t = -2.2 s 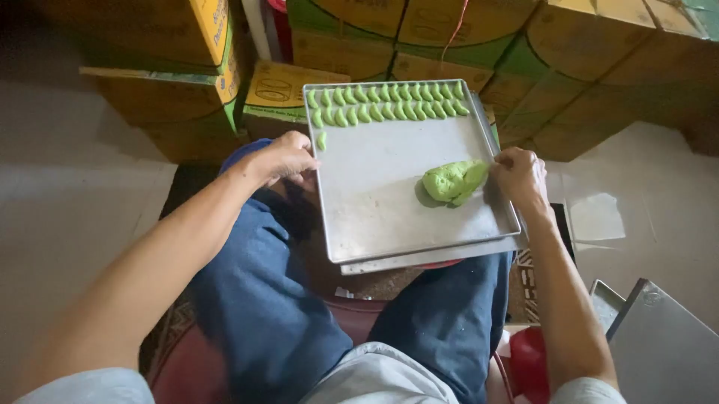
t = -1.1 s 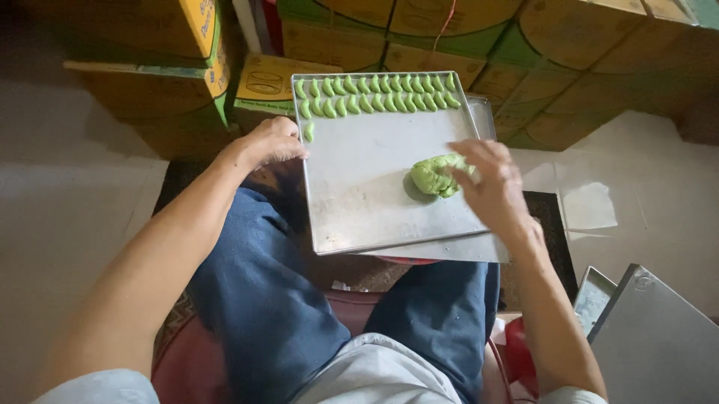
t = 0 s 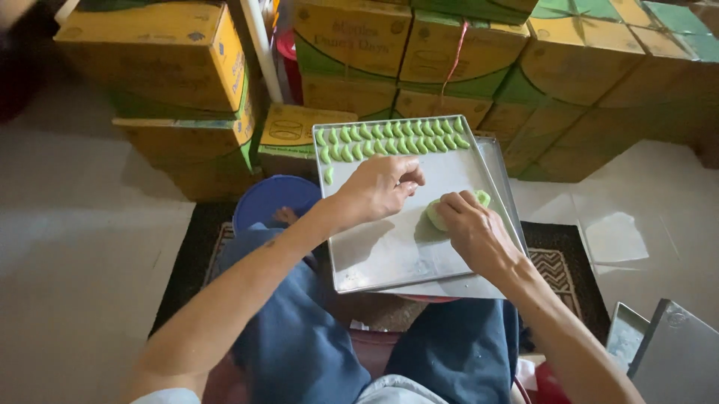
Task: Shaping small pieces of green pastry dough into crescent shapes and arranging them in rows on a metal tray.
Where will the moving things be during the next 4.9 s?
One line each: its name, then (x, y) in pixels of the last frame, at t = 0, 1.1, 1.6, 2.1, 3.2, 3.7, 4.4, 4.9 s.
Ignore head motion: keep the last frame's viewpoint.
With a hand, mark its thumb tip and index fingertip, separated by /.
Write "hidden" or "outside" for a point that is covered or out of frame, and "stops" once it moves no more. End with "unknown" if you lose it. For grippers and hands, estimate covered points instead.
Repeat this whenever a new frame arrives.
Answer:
left hand: (412, 184)/(421, 186) (435, 194)/(434, 193) (422, 199)/(427, 204) (428, 202)/(433, 210) (418, 195)/(424, 198) (426, 193)/(435, 202) (427, 181)/(438, 198) (430, 175)/(446, 191)
right hand: (454, 229)/(444, 222) (430, 209)/(433, 189) (428, 215)/(430, 197) (420, 215)/(424, 200) (437, 213)/(439, 199) (426, 202)/(426, 191) (417, 203)/(429, 178) (431, 195)/(433, 182)

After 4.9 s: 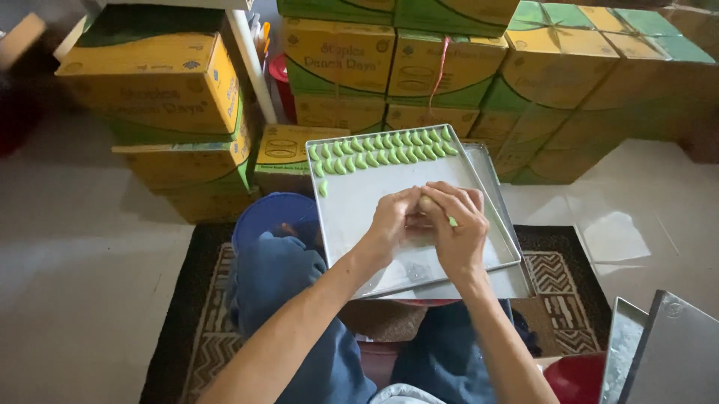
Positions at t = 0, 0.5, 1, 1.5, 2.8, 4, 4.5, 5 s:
small green dough crescent: (426, 202) (427, 201) hidden hidden (392, 220) (425, 204) (428, 200) (423, 205)
left hand: (420, 183)/(436, 196) (418, 182)/(439, 206) (373, 163)/(407, 170) (374, 161)/(412, 164) (378, 169)/(417, 169) (424, 194)/(424, 199) (425, 194)/(428, 192) (421, 196)/(429, 194)
right hand: (421, 200)/(422, 189) (428, 199)/(424, 186) (391, 252)/(386, 202) (391, 244)/(387, 201) (398, 251)/(392, 201) (423, 211)/(424, 197) (428, 205)/(432, 192) (427, 207)/(425, 194)

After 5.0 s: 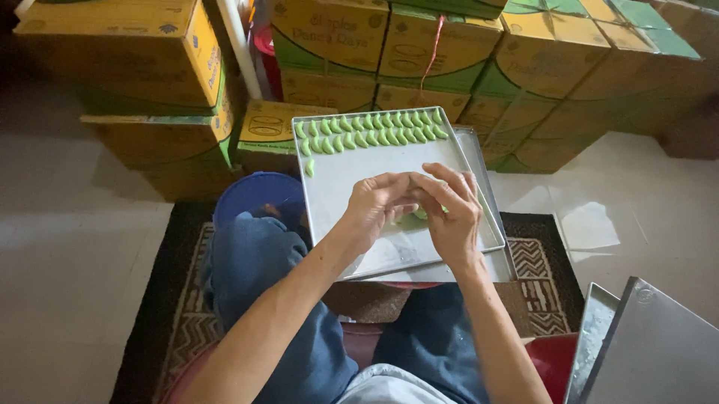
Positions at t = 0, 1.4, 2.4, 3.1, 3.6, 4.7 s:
small green dough crescent: (413, 186) (408, 181) (342, 166) (317, 166) (314, 166) (322, 164)
left hand: (412, 178)/(419, 175) (404, 175)/(410, 172) (405, 219)/(408, 221) (389, 226)/(398, 222) (390, 224)/(397, 222) (413, 241)/(414, 237)
right hand: (417, 189)/(415, 175) (414, 183)/(418, 177) (343, 160)/(341, 155) (314, 157)/(308, 149) (306, 177)/(304, 159) (329, 172)/(331, 160)

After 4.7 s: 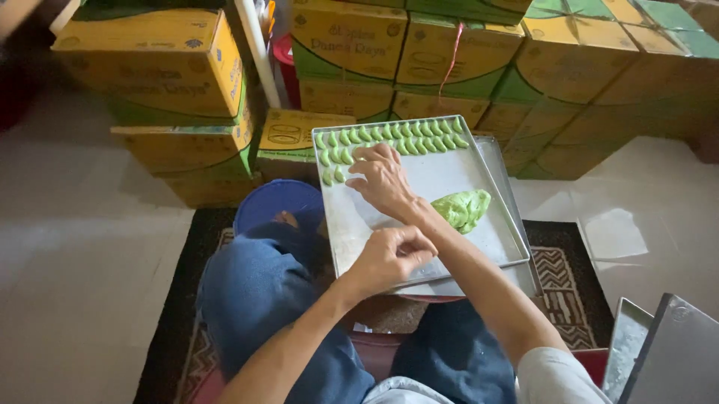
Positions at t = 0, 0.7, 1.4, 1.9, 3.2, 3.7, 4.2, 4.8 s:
large lump of green dough: (461, 211) (458, 212) (474, 222) (473, 218) (468, 221) stops
left hand: (435, 254)/(437, 250) (452, 292)/(451, 272) (443, 254)/(448, 259) (438, 224)/(450, 220) (428, 203)/(428, 206) (424, 203)/(425, 197) (422, 198)/(422, 196) (427, 199)/(435, 204)
right hand: (348, 183)/(350, 171) (483, 193)/(484, 184) (454, 226)/(449, 214) (456, 219)/(453, 222) (434, 212)/(430, 203) (432, 214)/(429, 203) (450, 213)/(450, 210) (426, 212)/(428, 197)

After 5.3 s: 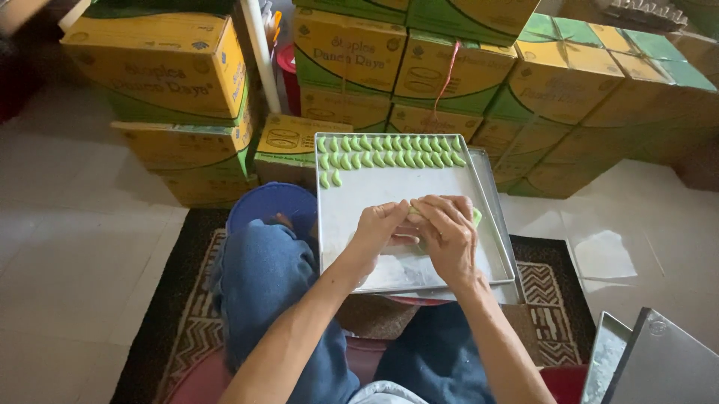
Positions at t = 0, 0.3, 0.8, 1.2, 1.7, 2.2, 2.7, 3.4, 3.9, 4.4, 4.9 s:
small green dough crescent: (412, 210) (412, 208) (411, 207) (411, 208) (412, 210) (411, 209) hidden hidden (373, 226) (365, 224) (374, 227)
left hand: (411, 197)/(423, 215) (407, 196)/(423, 213) (409, 198)/(425, 215) (405, 191)/(422, 211) (414, 194)/(432, 213) (392, 187)/(427, 207) (351, 180)/(387, 178) (341, 176)/(381, 170) (352, 179)/(394, 176) (344, 177)/(382, 171) (356, 177)/(395, 173)
right hand: (414, 217)/(411, 203) (411, 213)/(412, 199) (412, 212)/(409, 202) (407, 216)/(406, 191) (409, 212)/(405, 199) (409, 211)/(409, 198) (380, 278)/(368, 226) (382, 277)/(365, 225) (377, 262)/(372, 212) (383, 274)/(365, 223) (376, 236)/(375, 219)

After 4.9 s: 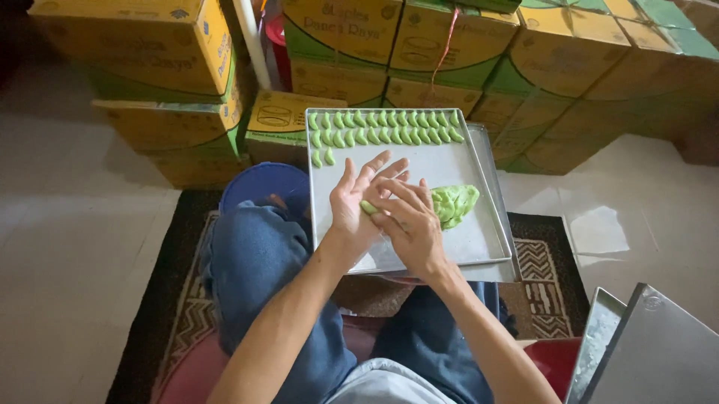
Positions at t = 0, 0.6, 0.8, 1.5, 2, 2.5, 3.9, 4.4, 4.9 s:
small green dough crescent: (368, 208) (387, 182) (387, 181) (354, 157) (335, 154) stops
left hand: (348, 156)/(390, 151) (379, 172)/(391, 182) (376, 172)/(390, 180) (360, 184)/(376, 181) (364, 192)/(375, 192) (363, 192)/(373, 192) (365, 195)/(375, 194) (389, 194)/(398, 196) (410, 194)/(417, 189)
right hand: (371, 217)/(369, 200) (393, 186)/(392, 177) (389, 190)/(393, 169) (358, 160)/(353, 149) (336, 156)/(329, 143) (327, 159)/(330, 155) (345, 157)/(346, 149) (433, 189)/(432, 179) (437, 219)/(434, 211)

